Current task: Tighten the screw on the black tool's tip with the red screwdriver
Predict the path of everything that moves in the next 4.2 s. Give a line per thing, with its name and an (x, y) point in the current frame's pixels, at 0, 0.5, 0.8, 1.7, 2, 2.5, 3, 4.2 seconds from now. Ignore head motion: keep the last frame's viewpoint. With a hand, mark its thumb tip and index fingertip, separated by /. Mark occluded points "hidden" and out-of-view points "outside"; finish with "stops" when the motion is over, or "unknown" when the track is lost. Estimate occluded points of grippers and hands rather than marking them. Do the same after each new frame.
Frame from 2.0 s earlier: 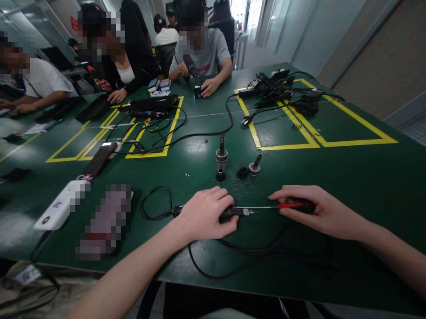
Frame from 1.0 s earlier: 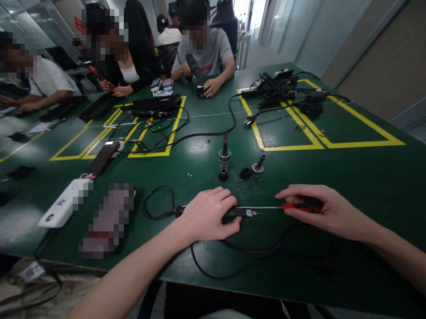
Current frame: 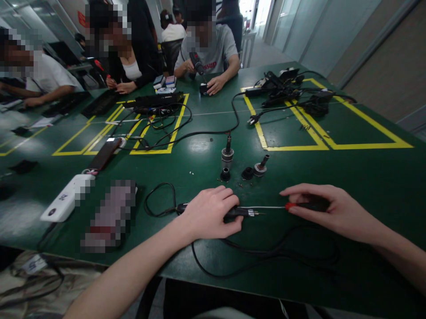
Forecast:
right hand: (284, 207)/(274, 200) (287, 205)/(275, 201) (286, 199)/(273, 201) (284, 213)/(273, 204) (285, 204)/(272, 204) (288, 201)/(271, 202) (285, 205)/(272, 211) (284, 206)/(271, 211)

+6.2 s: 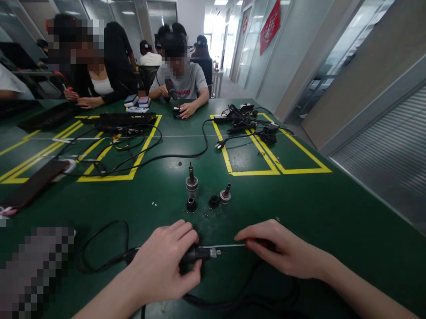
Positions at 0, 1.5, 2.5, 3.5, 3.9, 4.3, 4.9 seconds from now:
right hand: (246, 243)/(234, 244) (241, 248)/(237, 246) (244, 245)/(233, 238) (243, 240)/(232, 234) (246, 234)/(231, 233) stops

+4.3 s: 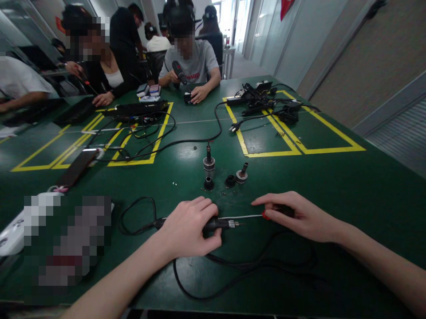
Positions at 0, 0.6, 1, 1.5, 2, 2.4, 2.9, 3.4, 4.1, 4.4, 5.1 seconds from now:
right hand: (261, 212)/(249, 210) (261, 211)/(249, 212) (260, 213)/(250, 210) (261, 215)/(250, 212) (259, 224)/(251, 215) (259, 218)/(250, 212) (261, 216)/(252, 213) (261, 216)/(251, 212) (260, 219)/(251, 211) (260, 213)/(250, 211) (259, 213)/(252, 208)

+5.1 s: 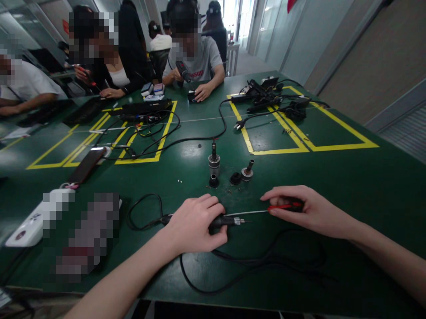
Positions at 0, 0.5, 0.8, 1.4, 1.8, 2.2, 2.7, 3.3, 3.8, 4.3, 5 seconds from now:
right hand: (265, 210)/(258, 206) (266, 213)/(259, 209) (266, 204)/(257, 209) (267, 212)/(255, 211) (265, 214)/(257, 215) (267, 220)/(260, 213) (268, 215)/(259, 208) (268, 215)/(258, 208) (269, 215)/(260, 211) (267, 214)/(262, 215) (265, 216)/(261, 215)

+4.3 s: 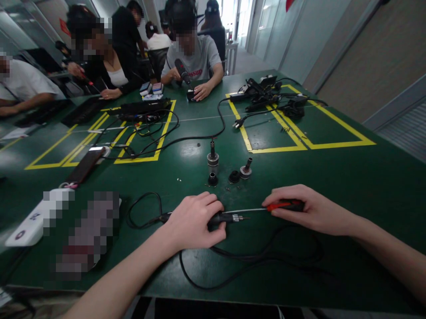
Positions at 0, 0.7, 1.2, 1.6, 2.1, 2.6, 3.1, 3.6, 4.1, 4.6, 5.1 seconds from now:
right hand: (265, 211)/(261, 212) (263, 214)/(259, 213) (264, 216)/(259, 210) (264, 218)/(258, 210) (264, 214)/(257, 207) (263, 214)/(257, 209) (263, 215)/(257, 210) (264, 215)/(253, 203) stops

